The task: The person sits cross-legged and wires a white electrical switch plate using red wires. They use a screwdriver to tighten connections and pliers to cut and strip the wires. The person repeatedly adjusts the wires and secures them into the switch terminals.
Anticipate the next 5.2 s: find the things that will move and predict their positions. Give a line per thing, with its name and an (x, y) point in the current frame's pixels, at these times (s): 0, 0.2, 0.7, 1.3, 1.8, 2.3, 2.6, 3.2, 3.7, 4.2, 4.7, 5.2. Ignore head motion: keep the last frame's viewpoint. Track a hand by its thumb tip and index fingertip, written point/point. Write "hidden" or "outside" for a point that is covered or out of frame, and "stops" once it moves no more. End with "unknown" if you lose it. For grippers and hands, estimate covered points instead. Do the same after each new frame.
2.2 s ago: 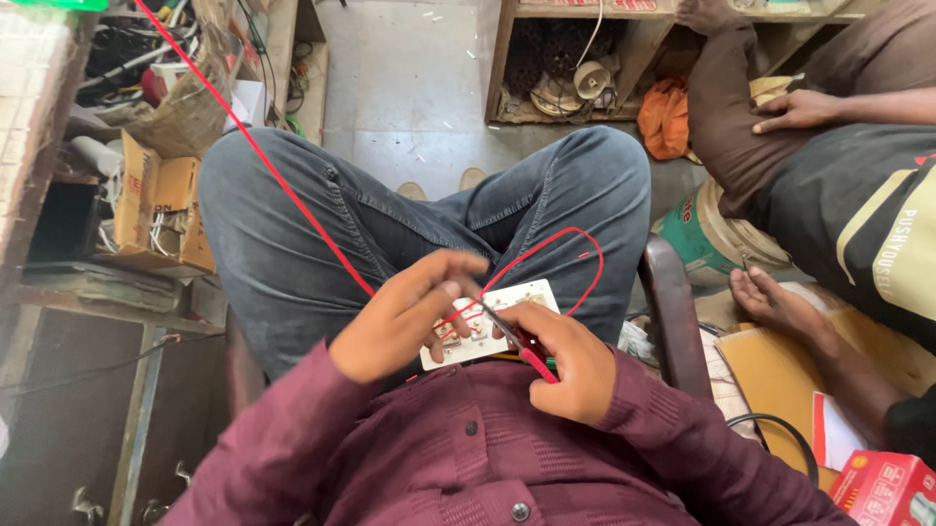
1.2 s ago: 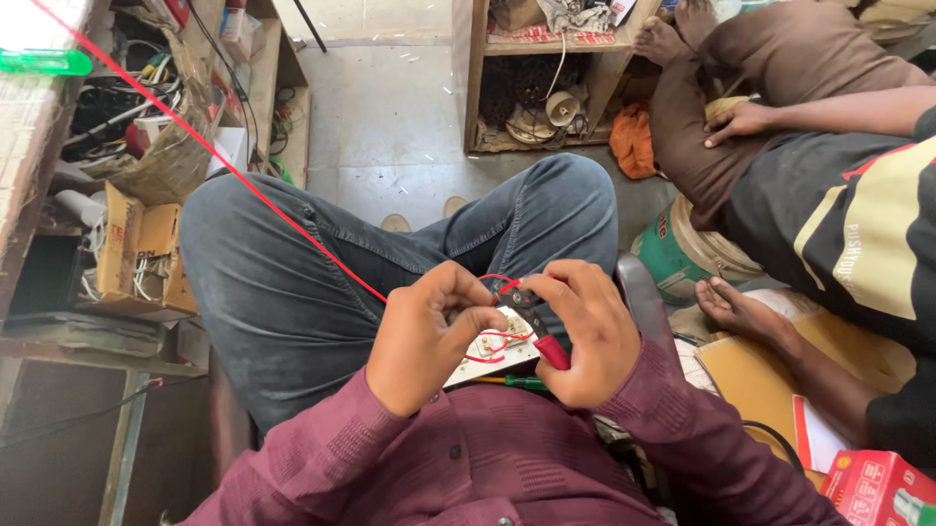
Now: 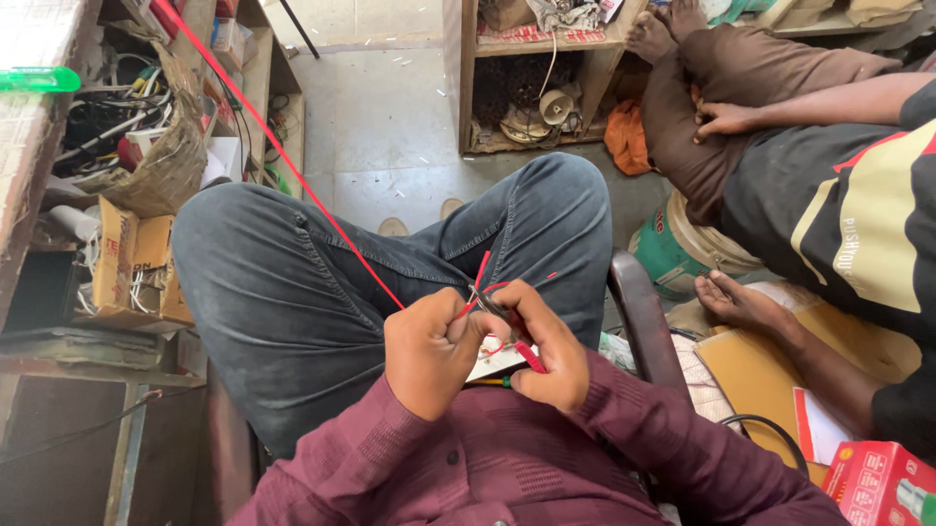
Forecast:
red-handled wire stripper: (513, 335) (507, 330) (543, 323) (525, 332) (512, 328) (543, 264) (549, 221) (553, 224) (564, 234) stops
long red wire: (285, 161) (291, 160) (259, 150) (246, 175) (284, 168) (247, 170) (223, 156) (112, 42) (216, 72) (178, 91) (204, 78) (240, 75)
short red wire: (494, 288) (502, 285) (480, 228) (470, 237) (481, 238) (482, 260) (486, 253) (446, 237) (498, 283) (483, 293) (478, 283) (478, 278)
left hand: (481, 316)/(446, 334) (470, 316)/(434, 340) (437, 303)/(460, 297) (472, 311)/(480, 297) (499, 330)/(458, 323) (483, 345)/(436, 365) (434, 338)/(446, 341) (429, 183)/(427, 184) (461, 230)/(457, 232) (448, 253)/(449, 249) (437, 240)/(434, 234) (437, 228)/(450, 225)
right hand: (528, 380)/(492, 307) (519, 388)/(479, 314) (539, 388)/(500, 293) (539, 357)/(507, 282) (527, 359)/(510, 301) (576, 250)/(529, 254) (546, 260)/(561, 204) (447, 252)/(447, 255) (506, 282)/(491, 315) (480, 315)/(503, 296) (479, 278)/(504, 272) (492, 270)/(492, 281)

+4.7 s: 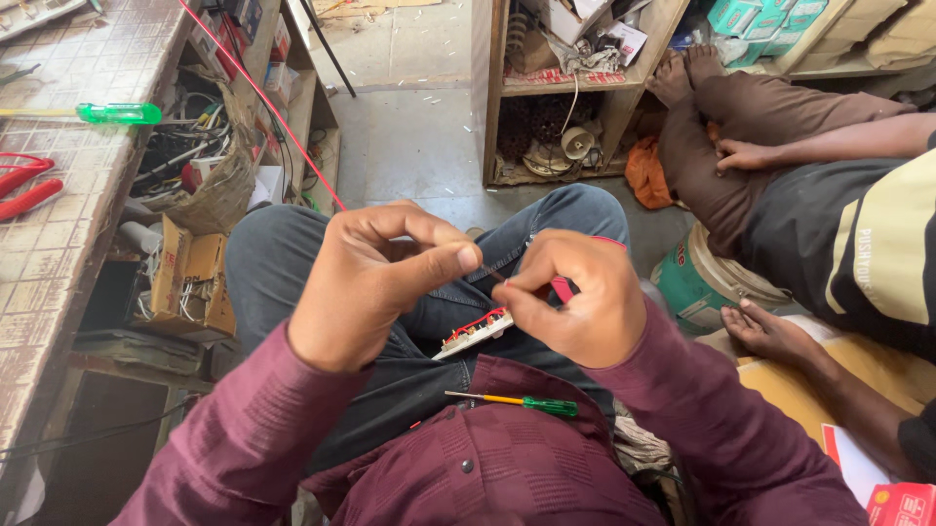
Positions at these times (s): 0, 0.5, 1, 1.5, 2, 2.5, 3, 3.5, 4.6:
white switch plate: (474, 335) (474, 335) (474, 335) (474, 335) (474, 335) (497, 335) (506, 354) (490, 370) (496, 375)
long red wire: (273, 113) (301, 111) (310, 124) (306, 122) (325, 119) (287, 200) (289, 235) (262, 277) (310, 254)
short red wire: (500, 300) (500, 296) (517, 286) (527, 270) (505, 287) (595, 327) (608, 357) (526, 379) (515, 389)
left hand: (464, 258)/(461, 253) (464, 247)/(476, 245) (463, 251)/(458, 256) (452, 251)/(468, 226) (462, 257)/(458, 259) (488, 351)/(490, 300) (494, 424)/(479, 330) (475, 379)/(471, 375) (479, 382)/(473, 382)
right hand: (501, 296)/(525, 291) (514, 290)/(513, 301) (512, 284)/(536, 288) (517, 277)/(539, 278) (515, 294)/(513, 292) (717, 296)/(689, 302) (686, 331)/(676, 316) (553, 366)/(554, 362) (534, 377)/(537, 373)

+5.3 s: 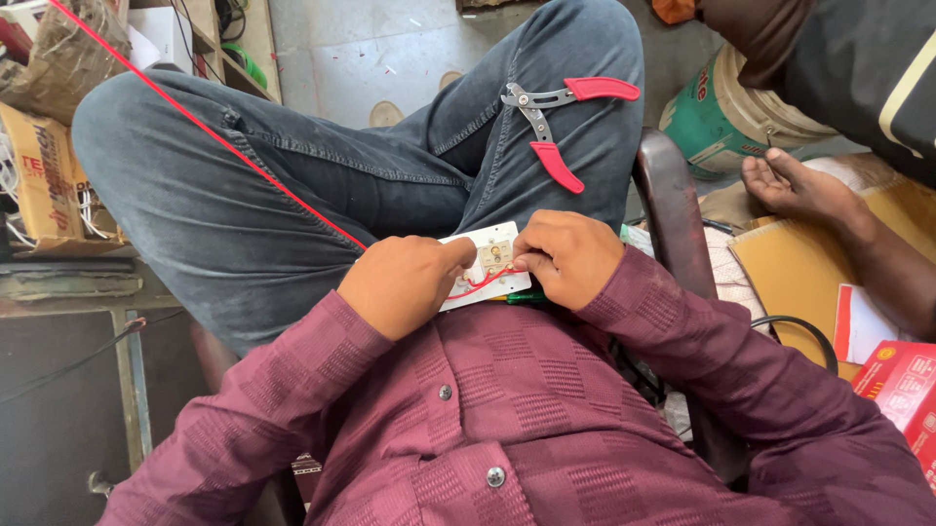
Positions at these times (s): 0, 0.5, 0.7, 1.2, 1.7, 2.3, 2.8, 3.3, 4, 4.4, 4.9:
long red wire: (212, 134) (184, 142) (172, 143) (200, 157) (213, 169) (197, 183) (176, 188) (175, 170) (160, 167) (175, 161) (178, 170)
short red wire: (497, 275) (495, 274) (494, 273) (498, 276) (495, 274) (491, 274) (487, 275) stops
left hand: (457, 271)/(459, 263) (456, 272)/(459, 256) (443, 276)/(447, 248) (453, 286)/(452, 264) (452, 278)/(443, 269) (448, 283)/(437, 278) (433, 290)/(430, 281) (437, 277)/(420, 275) (439, 277)/(412, 281) (444, 282)/(432, 276) (444, 287)/(433, 281)
right hand: (519, 261)/(523, 256) (512, 265)/(517, 257) (510, 256)/(512, 252) (520, 258)/(519, 248) (514, 257)/(521, 248) (501, 252)/(508, 247) (501, 256)/(505, 253) (494, 264)/(501, 257) stops

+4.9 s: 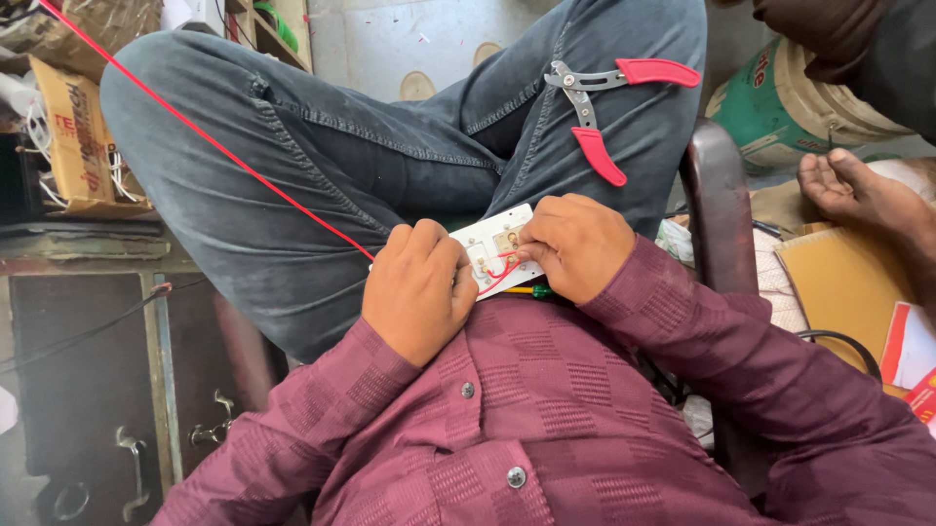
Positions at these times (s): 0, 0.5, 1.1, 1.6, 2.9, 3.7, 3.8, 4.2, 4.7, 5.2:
white switch plate: (490, 257) (483, 259) (492, 254) (489, 254) (462, 267) (468, 266) (466, 265) (460, 268) (470, 262) (469, 255)
long red wire: (205, 137) (217, 142) (233, 142) (264, 127) (229, 116) (254, 121) (251, 118) (249, 101) (271, 112) (318, 32)
left hand: (467, 273)/(456, 266) (451, 270)/(450, 256) (468, 262)/(461, 255) (462, 264)/(455, 260) (431, 274)/(431, 259) (436, 275)/(434, 260) (436, 275)/(434, 257) (448, 258)/(451, 246) (444, 270)/(451, 264) (555, 286)/(546, 263)
right hand: (518, 251)/(530, 246) (518, 257)/(523, 249) (520, 246)/(523, 239) (516, 248)/(517, 241) (508, 249)/(508, 241) (505, 249)/(507, 244) (509, 249)/(505, 244) (514, 242)/(504, 241) (523, 236)/(514, 232) (491, 228)/(481, 210)

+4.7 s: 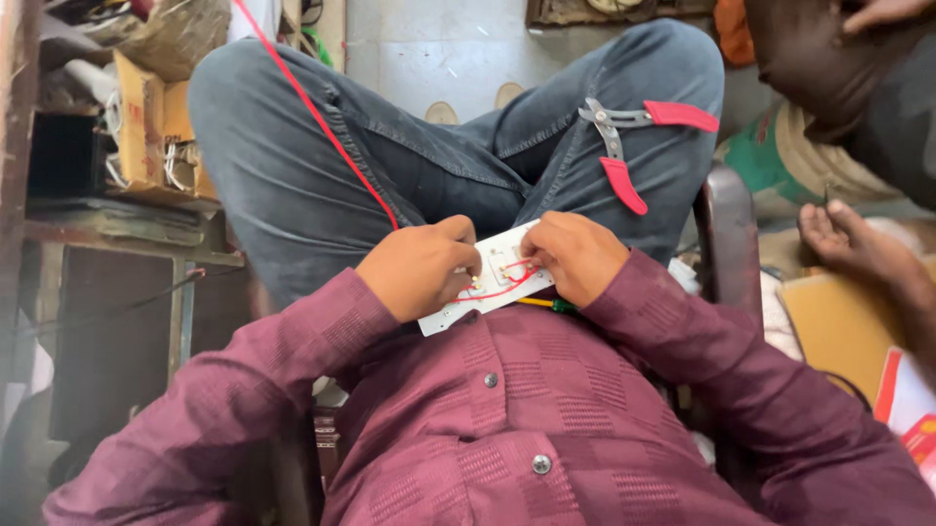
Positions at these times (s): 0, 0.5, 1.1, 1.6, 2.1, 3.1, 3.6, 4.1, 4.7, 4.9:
long red wire: (322, 121) (387, 54) outside outside (544, 14) (538, 23) (532, 23) (513, 0) (515, 13) outside
short red wire: (521, 272) (539, 275) (571, 282) stops
left hand: (463, 283)/(470, 278) (581, 297)/(572, 276) (198, 94)/(157, 68) (224, 112)/(230, 112) (215, 122)/(218, 127) (203, 120)/(207, 123) (208, 125)/(211, 130) (212, 114)/(202, 117) (225, 121)/(219, 123) (166, 118)/(183, 130)
right hand: (539, 258)/(532, 254) (518, 243)/(510, 226) (593, 187)/(592, 188) (576, 202)/(577, 206) (582, 206)/(582, 208) (577, 211)/(576, 218) (572, 215)/(575, 221) stops

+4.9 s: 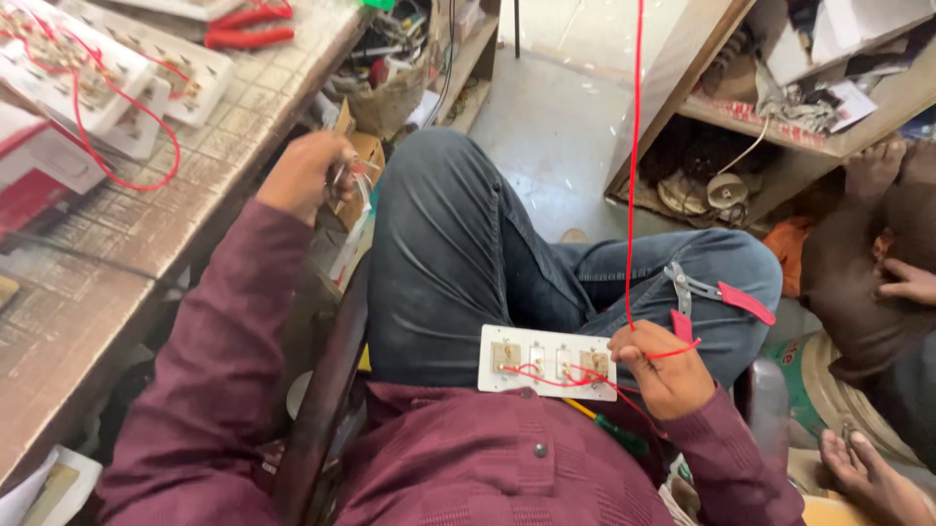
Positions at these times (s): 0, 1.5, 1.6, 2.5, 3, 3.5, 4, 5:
long red wire: (633, 168) (597, 151) (602, 146) (616, 145) (614, 212) (560, 203) (512, 185) (490, 205)
right hand: (622, 347)/(619, 356) (623, 349)/(616, 351) (628, 347)/(618, 347) (633, 342)/(614, 327) (638, 346)/(619, 319) (577, 371)/(565, 352) (630, 344)/(647, 290) (619, 448)/(620, 432)

